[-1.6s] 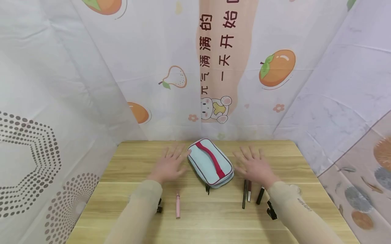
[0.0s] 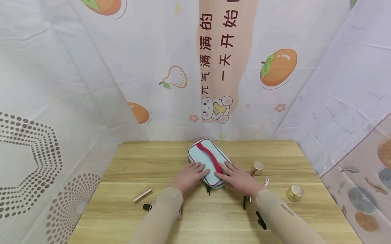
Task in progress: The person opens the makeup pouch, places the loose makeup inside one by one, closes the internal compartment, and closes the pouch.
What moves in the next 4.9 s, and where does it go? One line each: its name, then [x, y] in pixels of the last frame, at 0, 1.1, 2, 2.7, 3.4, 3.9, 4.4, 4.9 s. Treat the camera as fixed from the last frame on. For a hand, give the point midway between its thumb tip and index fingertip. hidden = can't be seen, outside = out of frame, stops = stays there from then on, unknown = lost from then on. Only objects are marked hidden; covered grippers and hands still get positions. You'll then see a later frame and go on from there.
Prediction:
right hand: [219, 182] [225, 174] [220, 188] [216, 187] [210, 188] [212, 190] [219, 191] [222, 190]

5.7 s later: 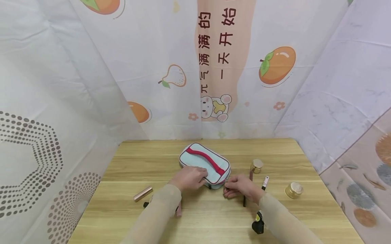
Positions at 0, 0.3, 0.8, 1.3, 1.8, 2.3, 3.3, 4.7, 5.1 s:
left hand: [205, 182] [216, 184] [215, 185] [212, 185] [208, 186] [202, 184] [198, 184] [215, 186] [214, 183]

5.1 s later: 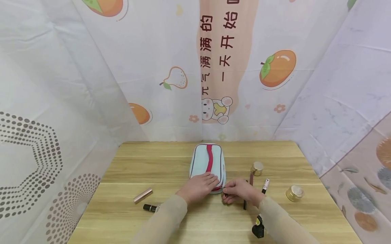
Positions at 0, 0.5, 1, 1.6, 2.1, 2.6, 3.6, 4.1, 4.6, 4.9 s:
light blue makeup pouch with red handle: [208, 167] [208, 168] [208, 169] [210, 171] [210, 171] [211, 171] [215, 172] [215, 174] [213, 175] [212, 175]
left hand: [214, 186] [210, 186] [207, 190] [202, 190] [202, 191] [213, 190] [208, 188] [203, 188] [195, 187] [193, 186]

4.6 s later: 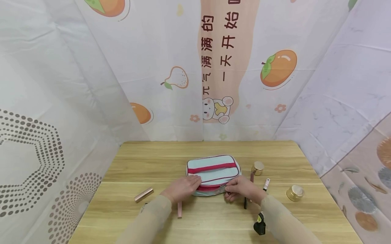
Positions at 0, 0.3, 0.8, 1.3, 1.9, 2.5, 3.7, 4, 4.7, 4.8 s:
light blue makeup pouch with red handle: [213, 175] [213, 175] [213, 175] [213, 175] [212, 176] [210, 176] [206, 177] stops
left hand: [196, 186] [193, 185] [202, 187] [215, 185] [211, 184] [208, 183] [197, 201] [197, 186] [216, 189] [219, 190]
right hand: [224, 193] [224, 193] [224, 193] [223, 194] [223, 193] [225, 194] [232, 193] stops

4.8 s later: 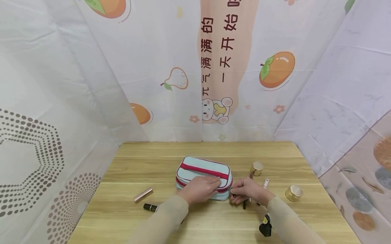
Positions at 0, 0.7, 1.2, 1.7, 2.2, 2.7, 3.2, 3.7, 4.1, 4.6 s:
light blue makeup pouch with red handle: [204, 178] [204, 178] [203, 179] [203, 182] [206, 183] [208, 184] [208, 184] [206, 186] [203, 186] [202, 186]
left hand: [219, 190] [218, 190] [214, 191] [215, 196] [216, 198] [218, 201] [218, 204] [216, 202] [216, 196] [217, 189]
right hand: [229, 195] [232, 194] [232, 190] [232, 185] [234, 179] [233, 175] [232, 173] [232, 175] [230, 175] [226, 178]

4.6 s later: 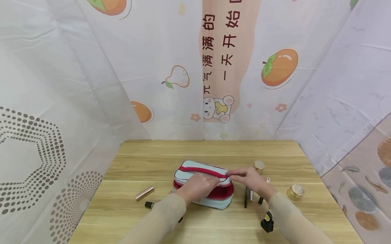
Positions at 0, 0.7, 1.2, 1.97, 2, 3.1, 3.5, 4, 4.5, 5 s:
left hand: [218, 188] [220, 185] [220, 184] [189, 175] [188, 175] [179, 170] [181, 169] [184, 163] [184, 161] [183, 160]
right hand: [228, 177] [224, 181] [223, 180] [226, 178] [226, 178] [228, 174] [232, 166] [234, 162] stops

